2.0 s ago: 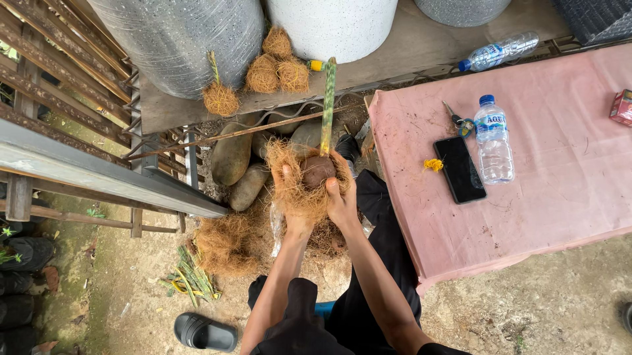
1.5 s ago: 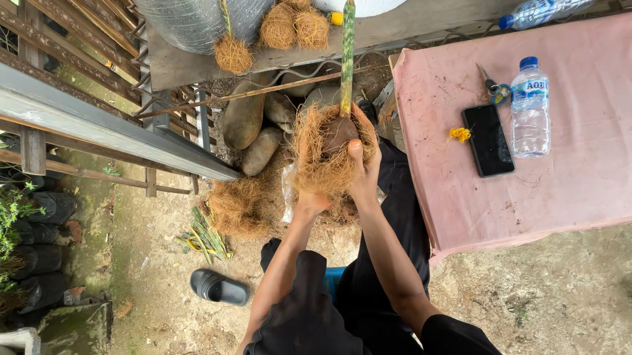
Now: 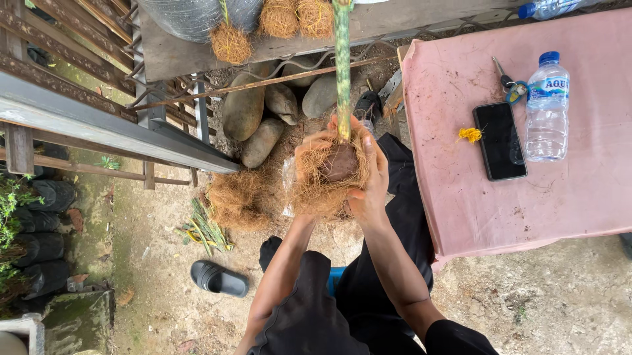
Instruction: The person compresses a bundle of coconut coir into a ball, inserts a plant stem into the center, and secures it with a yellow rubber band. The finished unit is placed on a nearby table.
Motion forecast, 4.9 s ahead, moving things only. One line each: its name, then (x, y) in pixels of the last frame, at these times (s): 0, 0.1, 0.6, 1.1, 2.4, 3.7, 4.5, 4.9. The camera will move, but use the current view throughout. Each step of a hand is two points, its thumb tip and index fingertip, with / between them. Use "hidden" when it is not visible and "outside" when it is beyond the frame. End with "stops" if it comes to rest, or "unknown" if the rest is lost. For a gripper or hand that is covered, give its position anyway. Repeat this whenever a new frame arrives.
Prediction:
coir-wrapped soil ball with snake plant leaf: (334, 170) (333, 170) (332, 160) (329, 161) (334, 155) (315, 153) (321, 155) (320, 158)
left hand: (357, 188)/(330, 140) (353, 187)/(324, 139) (343, 186)/(330, 139) (335, 166)/(333, 147) (352, 169)/(339, 147) (304, 153)/(304, 133) (311, 157)/(311, 136) (318, 162)/(317, 137)
right hand: (368, 141)/(350, 121) (366, 146)/(345, 126) (376, 148)/(363, 135) (355, 146)/(342, 135) (368, 139)/(348, 126) (331, 161)/(336, 120) (351, 150)/(340, 134) (349, 141)/(341, 115)

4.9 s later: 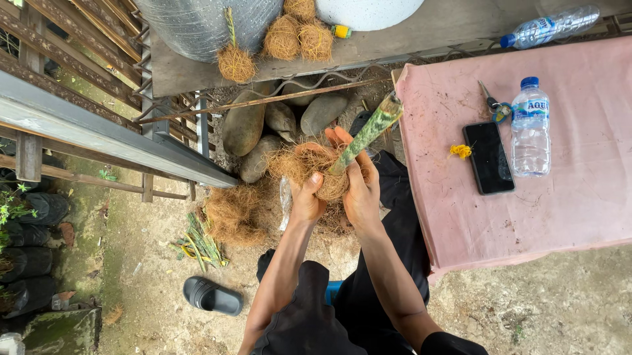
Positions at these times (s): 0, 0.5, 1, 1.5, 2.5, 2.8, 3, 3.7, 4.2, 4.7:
coir-wrapped soil ball with snake plant leaf: (320, 172) (303, 147) (320, 163) (316, 159) (302, 162) (299, 159) (295, 154) (322, 162) (329, 171) (320, 160)
left hand: (318, 175)/(316, 152) (286, 144)/(286, 129) (309, 164)/(305, 143) (296, 155)/(305, 142) (308, 157)/(310, 146) (317, 160)/(307, 146) (299, 154)/(279, 139) (331, 173)/(319, 147) (347, 172)/(335, 151) (336, 160)/(323, 145)
right hand: (348, 155)/(341, 131) (355, 178)/(342, 136) (351, 165)/(347, 141) (347, 178)/(364, 132) (328, 169)/(327, 146) (327, 178)/(328, 148) (352, 172)/(372, 128) (339, 181)/(355, 139) (359, 175)/(357, 147) (348, 174)/(352, 144)

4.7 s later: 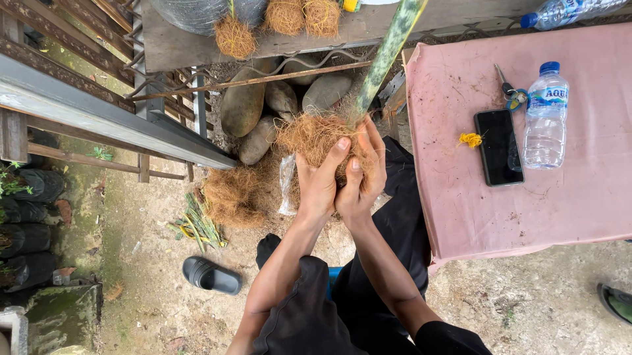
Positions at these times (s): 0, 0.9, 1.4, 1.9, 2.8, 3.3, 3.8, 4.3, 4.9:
coir-wrapped soil ball with snake plant leaf: (324, 144) (317, 149) (326, 159) (332, 160) (356, 144) (364, 145) (365, 135) (363, 133) (353, 143)
left hand: (341, 144)/(328, 127) (336, 160)/(331, 134) (326, 170)/(316, 139) (355, 169)/(332, 138) (353, 154)/(343, 120) (335, 148)/(325, 109) (365, 178)/(349, 151) (378, 159)/(353, 122) (341, 137)/(346, 120)
right hand: (355, 160)/(359, 128) (338, 182)/(334, 139) (401, 130)/(346, 107) (382, 153)/(354, 118) (388, 140)/(380, 115) (412, 141)/(389, 118) (407, 138)/(390, 116) (376, 149)/(379, 130) (351, 154)/(365, 138)

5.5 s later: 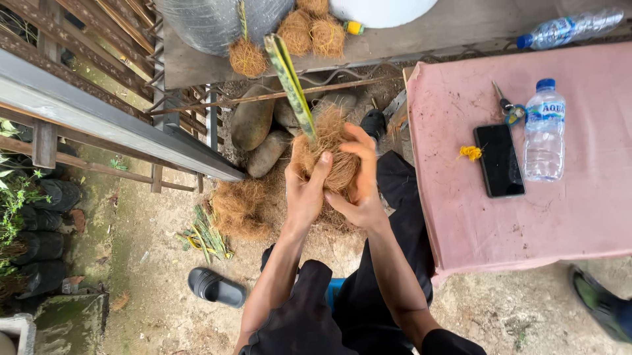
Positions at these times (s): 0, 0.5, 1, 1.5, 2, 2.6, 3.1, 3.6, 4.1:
coir-wrapped soil ball with snake plant leaf: (331, 158) (330, 171) (341, 167) (347, 171) (364, 167) (362, 158) (368, 167) (346, 174) (345, 178)
left hand: (326, 156)/(319, 136) (307, 163)/(309, 155) (327, 157)/(324, 153) (339, 155)/(346, 150) (338, 155)/(355, 145) (361, 170)/(350, 136) (341, 166)/(349, 146) (339, 172)/(324, 151) (344, 173)/(326, 151)
right hand: (326, 192)/(346, 146) (419, 164)/(341, 126) (371, 174)/(356, 136) (362, 185)/(364, 146) (370, 193)/(378, 158) (380, 183)/(384, 145) (381, 183)/(390, 144) (357, 185)/(365, 153) (333, 192)/(358, 161)

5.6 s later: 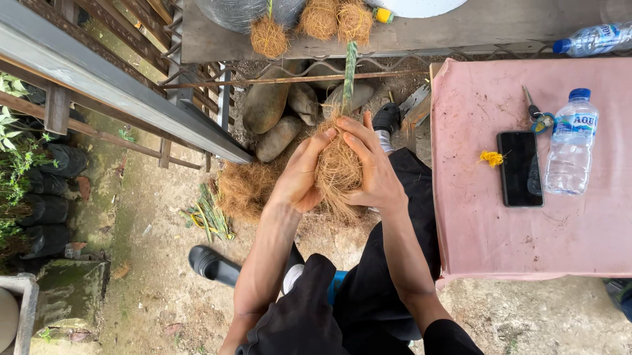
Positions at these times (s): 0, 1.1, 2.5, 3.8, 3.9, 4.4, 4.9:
coir-wrapped soil ball with snake plant leaf: (338, 166) (383, 151) (355, 164) (348, 159) (346, 159) (326, 167) (341, 152)
left hand: (327, 131)/(343, 129) (353, 148)/(357, 135) (322, 151)/(346, 138) (335, 158)/(327, 133) (336, 153)/(333, 124) (324, 153)/(328, 136) (314, 142)/(328, 129)
right hand: (323, 189)/(346, 132) (422, 154)/(405, 139) (376, 160)/(372, 153) (358, 159)/(371, 132) (370, 147)/(370, 127) (344, 178)/(330, 152) (353, 164)/(353, 135)

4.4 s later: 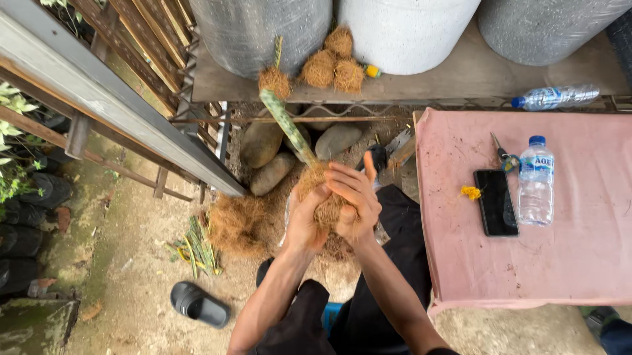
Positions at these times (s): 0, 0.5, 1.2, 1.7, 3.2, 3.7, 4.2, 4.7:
coir-wrapped soil ball with snake plant leaf: (326, 197) (339, 184) (343, 193) (348, 188) (393, 170) (443, 163) (446, 154) (447, 154)
left hand: (324, 185)/(326, 170) (315, 175)/(326, 165) (355, 197)/(337, 175) (371, 194)/(350, 169) (407, 179)/(393, 152) (467, 168)/(451, 141) (475, 164)/(456, 123) (451, 161)/(441, 120)
right hand: (344, 206)/(330, 183) (351, 194)/(349, 170) (366, 193)/(364, 169) (393, 196)/(359, 155) (415, 167)/(396, 151) (465, 169)/(447, 155) (463, 167)/(462, 153) (457, 174)/(471, 158)

